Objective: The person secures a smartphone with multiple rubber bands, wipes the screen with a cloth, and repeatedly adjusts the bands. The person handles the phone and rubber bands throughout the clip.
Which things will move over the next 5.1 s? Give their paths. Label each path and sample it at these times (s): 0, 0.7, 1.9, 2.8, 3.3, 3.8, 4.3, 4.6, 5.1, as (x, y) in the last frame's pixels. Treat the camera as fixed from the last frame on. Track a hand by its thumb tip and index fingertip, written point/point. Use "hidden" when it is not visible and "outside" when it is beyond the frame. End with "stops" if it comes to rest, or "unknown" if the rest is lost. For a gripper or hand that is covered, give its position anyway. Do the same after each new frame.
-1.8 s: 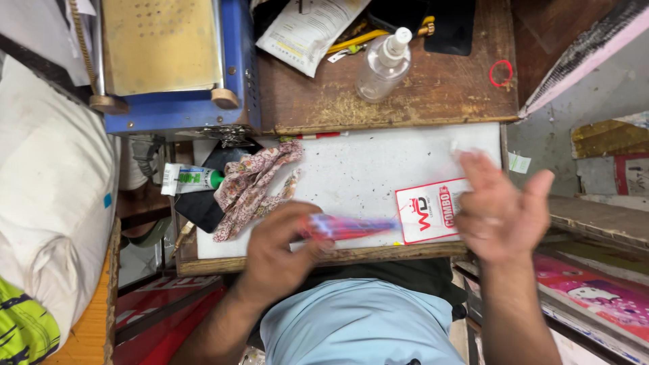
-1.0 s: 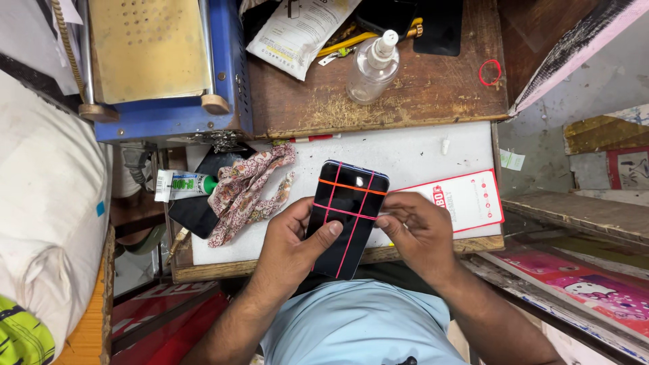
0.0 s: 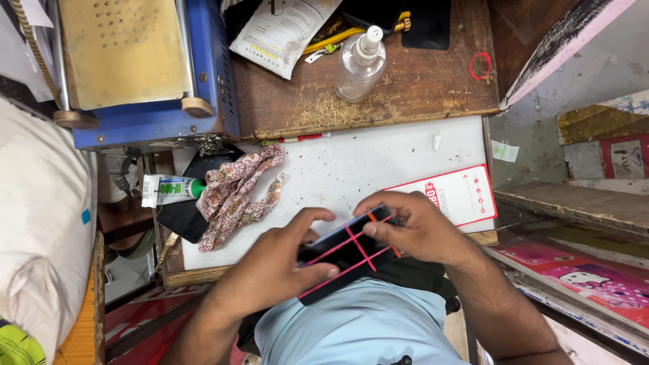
blue smartphone: (345, 255) (333, 216) (329, 248) (351, 289) (347, 275) (358, 257) (315, 248) (354, 240) (347, 262)
pinkish-red rubber band: (480, 66) (480, 66) (370, 226) (384, 245) (350, 242) (374, 210) (384, 218) (357, 224) (359, 242)
orange rubber band: (385, 233) (341, 184) (298, 208) (314, 328) (310, 317) (306, 306) (302, 295) (300, 304) (296, 318)
thin pink rubber band: (360, 248) (332, 211) (317, 235) hidden hidden hidden hidden hidden hidden
left hand: (333, 274)/(331, 225) (336, 243)/(316, 208) (331, 260)/(336, 226) (290, 313)/(359, 271) (340, 306)/(347, 238) (359, 301)/(367, 219) (316, 281)/(358, 217) (352, 276)/(353, 203) (372, 289)/(364, 239)
right hand: (367, 228)/(359, 213) (369, 205)/(373, 197) (378, 218)/(376, 227) (381, 276)/(369, 250) (382, 264)/(363, 238) (469, 171)/(390, 153) (440, 204)/(417, 212) (391, 212)/(357, 196) (368, 260)/(377, 246)

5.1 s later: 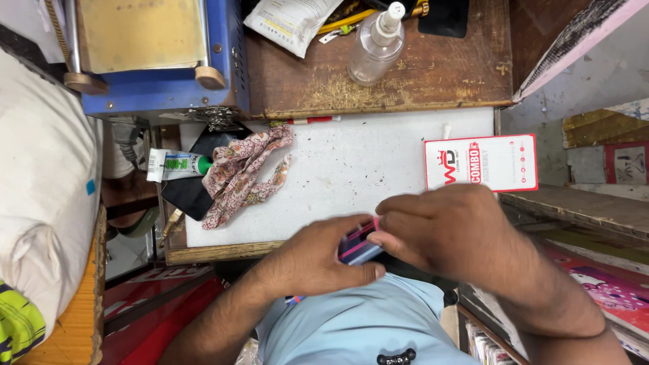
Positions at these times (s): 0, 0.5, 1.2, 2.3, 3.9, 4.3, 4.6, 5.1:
blue smartphone: (355, 248) (346, 291) (350, 265) (310, 213) (295, 210) (293, 212) (298, 224) (305, 223)
clear spray bottle: (376, 46) (376, 46) (376, 46) (415, 33) (498, 19) stops
pinkish-red rubber band: (373, 225) (397, 269) (380, 234) (309, 166) (291, 165) (288, 168) (288, 186) (297, 188)
orange rubber band: hidden hidden hidden hidden hidden outside (363, 184) (364, 200)
orange rubber band: (301, 300) (296, 314) (316, 308) (313, 256) (301, 249) (300, 252) (315, 265) (322, 266)
thin pink rubber band: hidden hidden hidden (312, 231) (298, 227) (296, 230) (307, 247) (315, 247)
left hand: (378, 277)/(372, 228) (385, 307)/(377, 299) (353, 262)/(393, 255) (304, 204)/(328, 178) (286, 207)/(314, 177) (287, 215)/(316, 182) (281, 236)/(330, 187) (291, 236)/(341, 198)
right hand: (377, 247)/(387, 234) (407, 250)/(411, 260) (412, 217)/(380, 208) (400, 64)/(439, 4) unknown

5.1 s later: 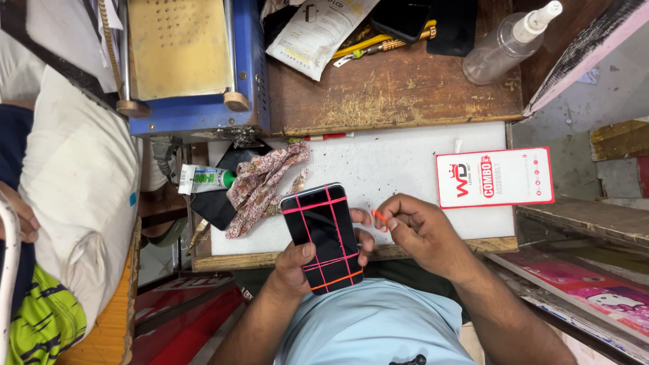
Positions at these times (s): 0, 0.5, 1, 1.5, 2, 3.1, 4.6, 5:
blue smartphone: (321, 238) (316, 239) (363, 230) (286, 245) (372, 223) (341, 232) (379, 204) (347, 197)
pinkish-red rubber band: (314, 205) (309, 208) (373, 215) (283, 225) hidden (343, 197) (381, 159) (341, 150)
orange rubber band: (378, 217) (375, 247) (411, 214) (406, 218) (376, 225) (342, 228) (376, 194) (347, 185)
orange rubber band: (337, 280) (327, 282) (314, 282) (300, 281) hidden (336, 278) (376, 251) (358, 246)
thin pink rubber band: (331, 262) (322, 263) hidden hidden hidden hidden (375, 229) (358, 220)
left hand: (308, 249)/(355, 215) (297, 257)/(350, 224) (370, 259)/(366, 220) (299, 278)/(332, 229) (362, 253)/(348, 215) (345, 249)/(371, 217) (343, 231)/(341, 229) (333, 214)/(336, 190)
right hand: (387, 223)/(380, 225) (421, 242)/(409, 246) (398, 254)/(397, 197) (478, 199)/(473, 211) (415, 274)/(376, 222) (398, 231)/(378, 215) (408, 182)/(390, 167) (390, 219)/(385, 193)

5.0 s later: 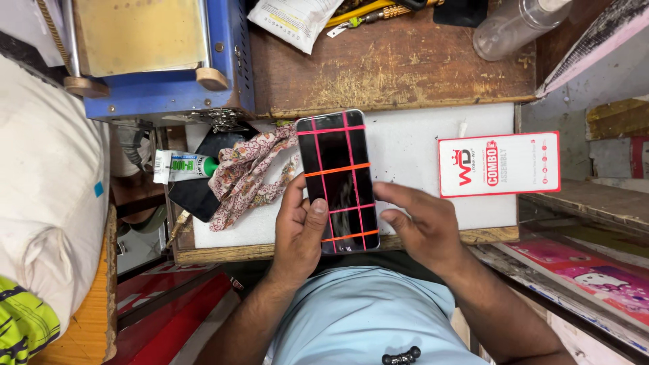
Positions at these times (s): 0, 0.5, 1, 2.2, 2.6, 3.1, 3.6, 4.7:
blue smartphone: (338, 182) (342, 184) (351, 206) (312, 220) (315, 229) (342, 219) (343, 218) (353, 222)
pinkish-red rubber band: (331, 130) (334, 136) (301, 226) (319, 274) hidden hidden hidden hidden
orange rubber band: (338, 169) (343, 176) (342, 216) (318, 244) hidden hidden hidden hidden
orange rubber band: (350, 236) (362, 237) (401, 175) (309, 179) (321, 233) (342, 210) (347, 215) (369, 208)
thin pink rubber band: (350, 208) (361, 211) (378, 198) (348, 208) (428, 205) hidden hidden hidden
left hand: (323, 203)/(325, 174) (340, 215)/(330, 181) (309, 221)/(342, 203) (286, 228)/(346, 204) (307, 275)/(325, 213) (347, 252)/(356, 204) (349, 249)/(356, 199) (354, 260)/(352, 184)
right hand: (384, 207)/(380, 179) (384, 209)/(384, 189) (399, 192)/(409, 140) (440, 213)/(440, 215) (432, 212)/(422, 204) (363, 221)/(367, 205) (367, 219)/(371, 205) (389, 210)/(376, 195)

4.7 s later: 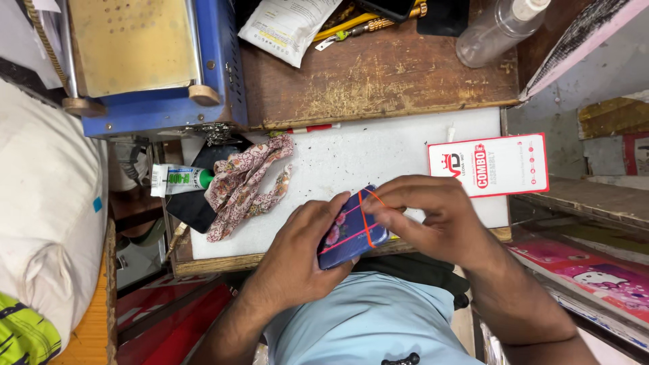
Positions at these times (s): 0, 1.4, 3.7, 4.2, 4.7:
blue smartphone: (351, 229) (326, 242) (311, 222) (307, 222) (306, 225)
pinkish-red rubber band: hidden (312, 296) (311, 268) stops
orange rubber band: hidden (322, 264) (312, 236) (307, 237) (307, 240)
orange rubber band: (366, 215) (337, 198) (311, 173) (306, 175) (304, 177)
left hand: (353, 266)/(350, 193) (292, 219)/(360, 224) (276, 200)/(334, 191) (271, 203)/(330, 191) (272, 205)/(328, 192)
right hand: (385, 217)/(372, 203) (375, 193)/(352, 173) outside outside outside

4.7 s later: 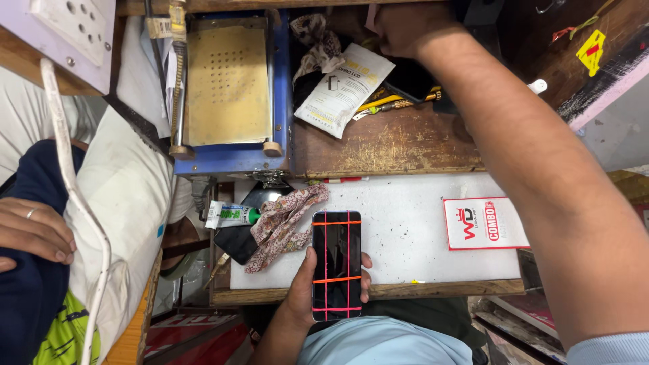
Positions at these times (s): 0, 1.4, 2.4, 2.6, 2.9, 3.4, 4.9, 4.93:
blue smartphone: (337, 266) (362, 258) (396, 311) (380, 272) (380, 265) (372, 286) (417, 247) (418, 246)
pinkish-red rubber band: (337, 309) hidden hidden hidden hidden (358, 336) (410, 206) (412, 206)
orange rubber band: (337, 280) hidden hidden hidden hidden (372, 308) (415, 238) (417, 236)
orange rubber band: (337, 223) hidden (406, 311) (397, 286) (387, 256) (386, 247) (427, 294) (427, 293)
yellow-green rubber band: hidden (364, 297) (383, 304) (378, 273) (371, 279) (377, 274) (422, 271) (423, 269)
left hand: (308, 246)/(356, 238) (367, 299)/(375, 258) (386, 334)/(400, 273) (372, 303)/(365, 248) (383, 298)/(385, 246) (374, 291)/(400, 287) (350, 257)/(347, 232) (334, 244)/(331, 221)
right hand: (385, 46)/(385, 35) (446, 304)/(440, 284) (510, 228)/(451, 227) (429, 317)/(390, 272) (399, 286)/(395, 272) (436, 272)/(415, 265) (444, 251)/(387, 237) (447, 247)/(389, 236)

